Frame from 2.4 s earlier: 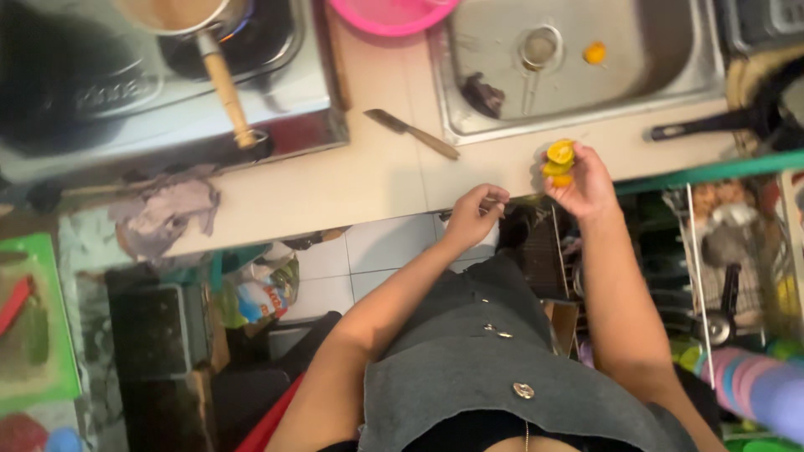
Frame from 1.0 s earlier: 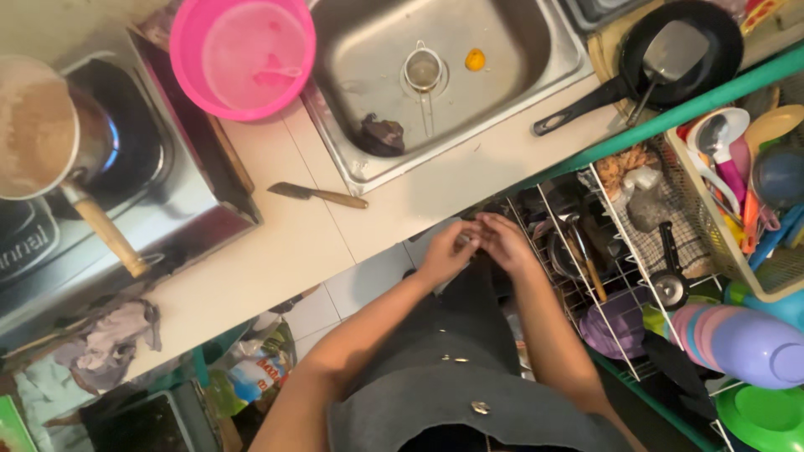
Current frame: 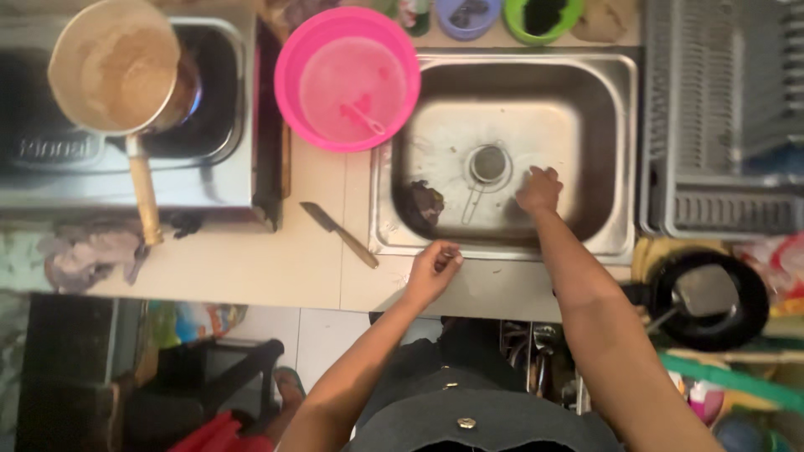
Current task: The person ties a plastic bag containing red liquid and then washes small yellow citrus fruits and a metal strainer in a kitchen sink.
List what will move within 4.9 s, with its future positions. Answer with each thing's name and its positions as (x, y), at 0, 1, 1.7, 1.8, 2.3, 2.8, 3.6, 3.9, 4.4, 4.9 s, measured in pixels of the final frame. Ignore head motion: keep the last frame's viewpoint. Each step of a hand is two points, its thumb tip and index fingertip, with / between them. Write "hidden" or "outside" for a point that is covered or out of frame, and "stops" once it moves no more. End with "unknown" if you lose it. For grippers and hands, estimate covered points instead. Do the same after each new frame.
yellow citrus half: hidden (514, 192) (470, 208) (470, 206) hidden hidden (495, 272) (476, 337) hidden hidden
dark purple-grey rag: (425, 202) (411, 189) (332, 199) (337, 185) (343, 189) stops
left hand: (459, 259)/(456, 250) (428, 219)/(427, 209) (338, 217)/(325, 207) (348, 226)/(338, 216) (378, 266)/(374, 261) (385, 266)/(385, 259) (389, 323)/(391, 317) (396, 344)/(400, 342) (382, 369)/(389, 366) (417, 348)/(424, 340)
right hand: (521, 191)/(530, 167) (502, 203)/(509, 191) (469, 212)/(464, 199) (466, 204)/(459, 195) (426, 210)/(440, 190) (429, 213)/(425, 211) (494, 289)/(477, 275) (475, 350)/(464, 336) (470, 318)/(457, 314) (460, 307)/(451, 299)

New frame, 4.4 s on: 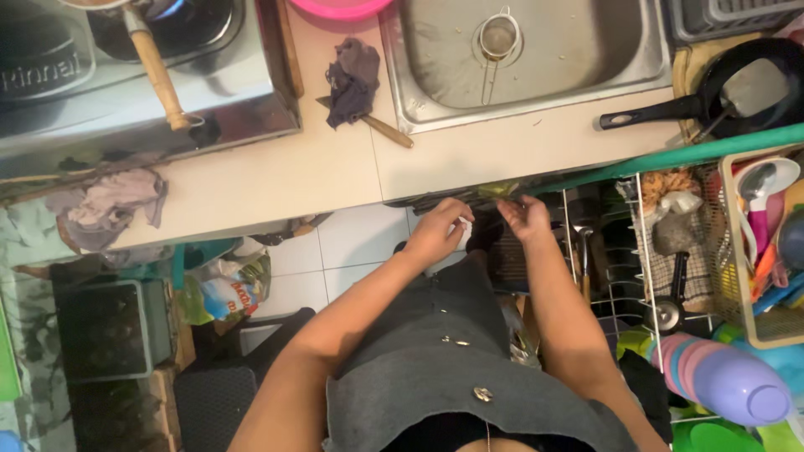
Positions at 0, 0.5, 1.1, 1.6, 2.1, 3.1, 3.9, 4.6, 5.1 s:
yellow citrus half: hidden hidden hidden hidden (507, 39) (544, 43) (525, 199) hidden hidden
small metal mesh strainer: (498, 39) (498, 39) (498, 39) (483, 17) stops
left hand: (462, 226)/(470, 218) (495, 193)/(503, 181) (503, 60)/(508, 43) (490, 51)/(491, 39) (497, 50)/(500, 38) (518, 89)/(527, 75) (498, 204)/(506, 196) (503, 199)/(513, 190) (518, 127)/(527, 113)
right hand: (521, 190)/(505, 192) (521, 158)/(510, 155) (533, 19)/(537, 6) (500, 13)/(497, 9) (506, 46)/(505, 39) (543, 47)/(536, 49) (522, 203)/(522, 199) (533, 182)/(528, 181) (554, 92)/(544, 90)

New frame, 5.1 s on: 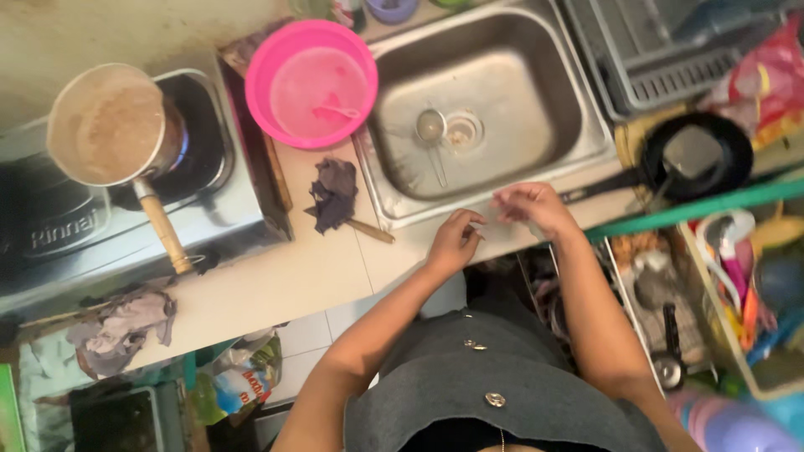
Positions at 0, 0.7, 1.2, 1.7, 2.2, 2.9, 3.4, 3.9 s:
left hand: (477, 233)/(482, 221) (433, 150)/(433, 140) (441, 155)/(441, 146) (448, 153)/(448, 142) (456, 152)/(456, 145) (443, 158)/(443, 149) (440, 162)/(440, 153) (441, 166)/(441, 156)
right hand: (506, 196)/(499, 194) (454, 33)/(448, 34) (477, 107)/(465, 98) (485, 124)/(481, 124) (522, 143)/(521, 141) (469, 166)/(471, 155) (455, 156)/(461, 148) (456, 138)/(459, 137)

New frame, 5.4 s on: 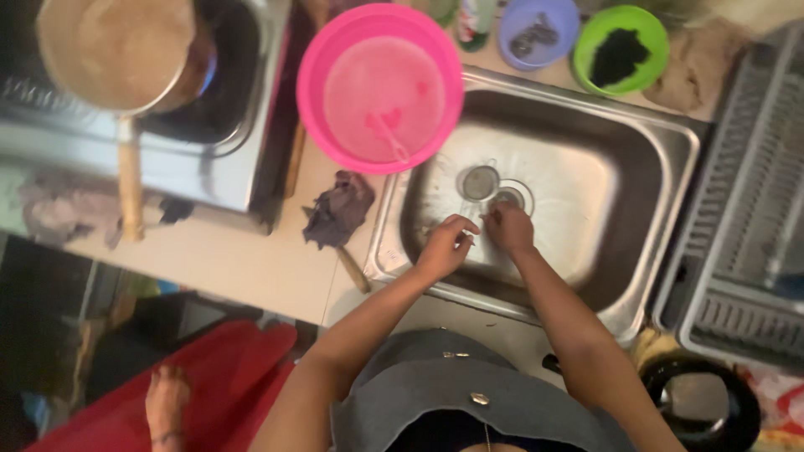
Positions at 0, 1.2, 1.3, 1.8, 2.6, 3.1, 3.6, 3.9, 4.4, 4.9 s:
small metal mesh strainer: (479, 185) (479, 185) (479, 185) (480, 191) (473, 181) (482, 167) (463, 163) (460, 163) (460, 162) (465, 168)
left hand: (469, 238)/(476, 231) (488, 242)/(495, 233) (489, 241)/(496, 234) (474, 242)/(474, 224) (468, 230)/(467, 211) (475, 220)/(477, 199) (460, 217)/(461, 196) (455, 217)/(457, 196) (457, 217)/(459, 196) (458, 223)/(460, 203)
right hand: (485, 217)/(494, 216) (482, 221)/(490, 215) (483, 218)/(490, 213) (479, 217)/(491, 212) (490, 232)/(489, 220) (446, 227)/(441, 201) (471, 227)/(467, 220) (475, 193)/(467, 176) (474, 233)/(471, 224) (486, 236)/(481, 230)

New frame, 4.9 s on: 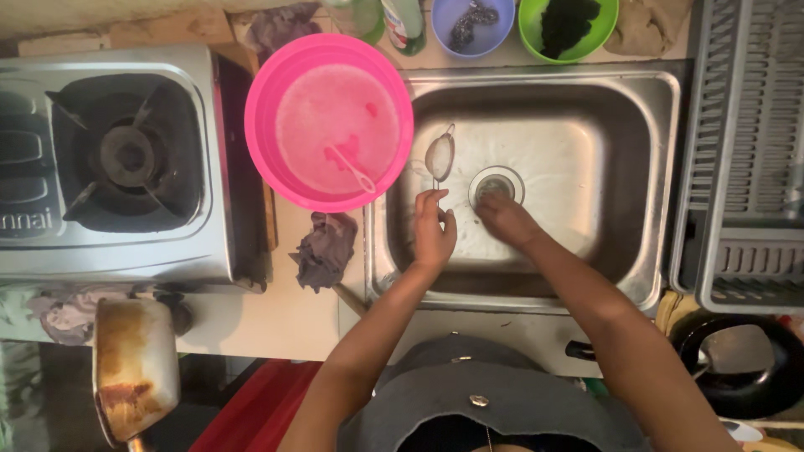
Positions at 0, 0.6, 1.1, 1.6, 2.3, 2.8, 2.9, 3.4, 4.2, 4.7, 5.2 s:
small metal mesh strainer: (440, 157) (430, 157) (433, 159) (439, 156) (440, 158) (455, 168) (455, 171) (452, 175) (457, 175) stops
left hand: (448, 214)/(444, 193) (440, 212)/(437, 192) (441, 211)/(440, 192) (442, 210)/(443, 190) (444, 213)/(443, 194) (455, 219)/(454, 201) (456, 219)/(455, 203) (456, 221)/(454, 207) (455, 223)/(447, 201) stops
right hand: (484, 215)/(477, 210) (485, 219)/(478, 210) (492, 210)/(487, 203) (462, 247)/(452, 241) (471, 217)/(465, 205) (503, 213)/(503, 203) (509, 199)/(505, 193) (489, 215)/(499, 209) (490, 211)/(501, 207) (497, 196)/(496, 194) (494, 193)/(492, 188)

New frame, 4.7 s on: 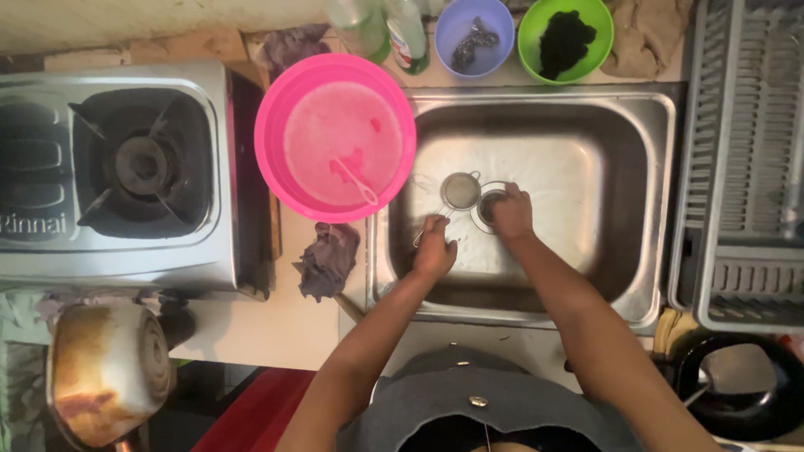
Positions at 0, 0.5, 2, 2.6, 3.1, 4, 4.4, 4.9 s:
small metal mesh strainer: (460, 191) (459, 187) (531, 160) (538, 177) (463, 162) (330, 101) stops
left hand: (453, 241)/(448, 221) (454, 240)/(447, 218) (489, 242)/(495, 221) (483, 214)/(482, 197) (470, 164)/(475, 139) (316, 74)/(331, 69) (341, 125)/(319, 109) (348, 144)/(315, 118)
right hand: (497, 213)/(496, 212) (493, 211)/(491, 206) (526, 178)/(544, 149) (537, 203)/(555, 154) (521, 154)/(567, 100) (356, 130)/(338, 101) (368, 111)/(371, 107) (353, 125)/(373, 116)

